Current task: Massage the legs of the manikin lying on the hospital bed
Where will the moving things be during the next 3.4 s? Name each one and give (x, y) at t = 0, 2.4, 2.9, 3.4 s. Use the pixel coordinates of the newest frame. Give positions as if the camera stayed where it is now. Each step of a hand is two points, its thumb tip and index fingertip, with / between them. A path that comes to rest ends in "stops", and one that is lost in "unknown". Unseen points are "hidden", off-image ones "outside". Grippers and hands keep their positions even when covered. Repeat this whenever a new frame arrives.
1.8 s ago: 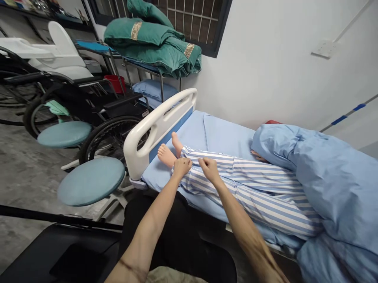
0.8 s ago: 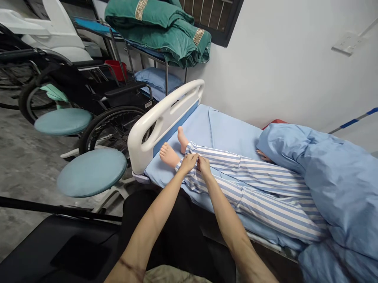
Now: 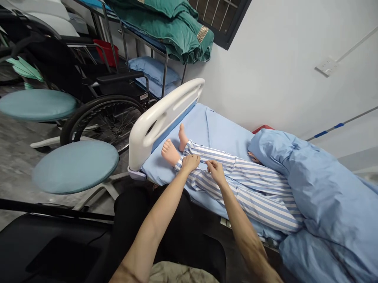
right hand: (207, 161)/(205, 164) (200, 150)/(200, 160) unknown

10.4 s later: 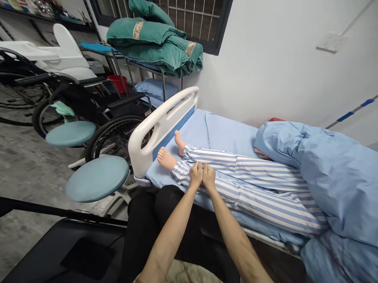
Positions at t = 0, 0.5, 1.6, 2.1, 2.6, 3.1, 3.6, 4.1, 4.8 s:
left hand: (200, 162)/(201, 168) (215, 151)/(211, 160) (203, 164)/(205, 169) (207, 156)/(207, 164) (206, 164)/(207, 169) (207, 165)/(207, 170) (216, 165)/(215, 172) (214, 166)/(213, 171) (210, 171)/(210, 175)
right hand: (205, 162)/(202, 169) (206, 164)/(204, 168) (207, 163)/(204, 171) (209, 163)/(205, 170) (211, 162)/(209, 171) (216, 163)/(215, 173) stops

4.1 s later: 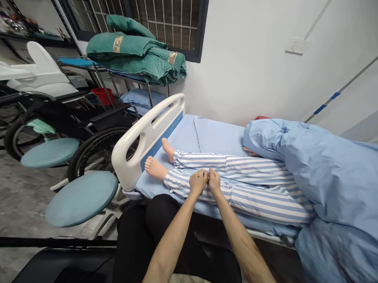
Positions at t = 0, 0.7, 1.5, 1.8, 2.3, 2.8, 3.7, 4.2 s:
left hand: (205, 170)/(205, 175) (202, 176)/(202, 180) (206, 168)/(205, 174) (205, 171)/(205, 176) (205, 175)/(203, 180) (210, 177)/(205, 183) (201, 170)/(201, 176) (203, 179)/(200, 187)

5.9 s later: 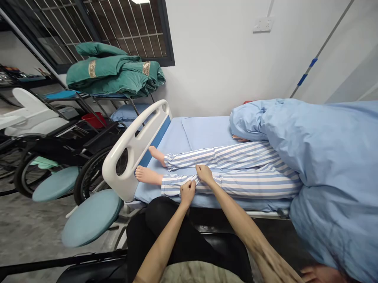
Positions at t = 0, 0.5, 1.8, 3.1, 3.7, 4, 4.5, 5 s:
left hand: (194, 180)/(190, 189) (201, 169)/(205, 175) (208, 159)/(213, 168) (211, 165)/(212, 172) (214, 166)/(217, 172) (214, 168)/(215, 176) (207, 171)/(206, 178) (214, 165)/(212, 173)
right hand: (197, 165)/(197, 174) (202, 163)/(205, 170) (212, 163)/(213, 169) (213, 166)/(212, 174) (217, 163)/(220, 171) (215, 159)/(218, 169) (211, 165)/(213, 173) (215, 165)/(216, 173)

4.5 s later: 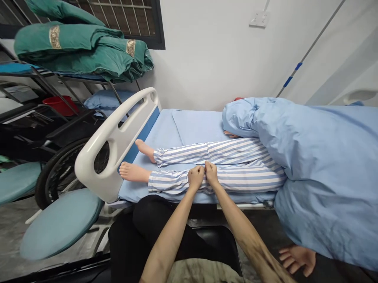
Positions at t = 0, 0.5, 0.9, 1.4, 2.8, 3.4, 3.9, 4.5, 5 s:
left hand: (202, 167)/(200, 175) (209, 161)/(207, 169) (205, 165)/(206, 172) (206, 171)/(204, 178) (200, 171)/(197, 177) (198, 179)/(197, 186) (193, 164)/(190, 169) (191, 167)/(189, 176) (187, 168)/(183, 175)
right hand: (206, 161)/(208, 169) (210, 161)/(211, 169) (208, 163)/(210, 171) (209, 157)/(212, 166) (203, 159)/(207, 167) (198, 163)/(203, 171) (198, 162)/(202, 170) (190, 158)/(196, 165) (186, 163)/(192, 169)

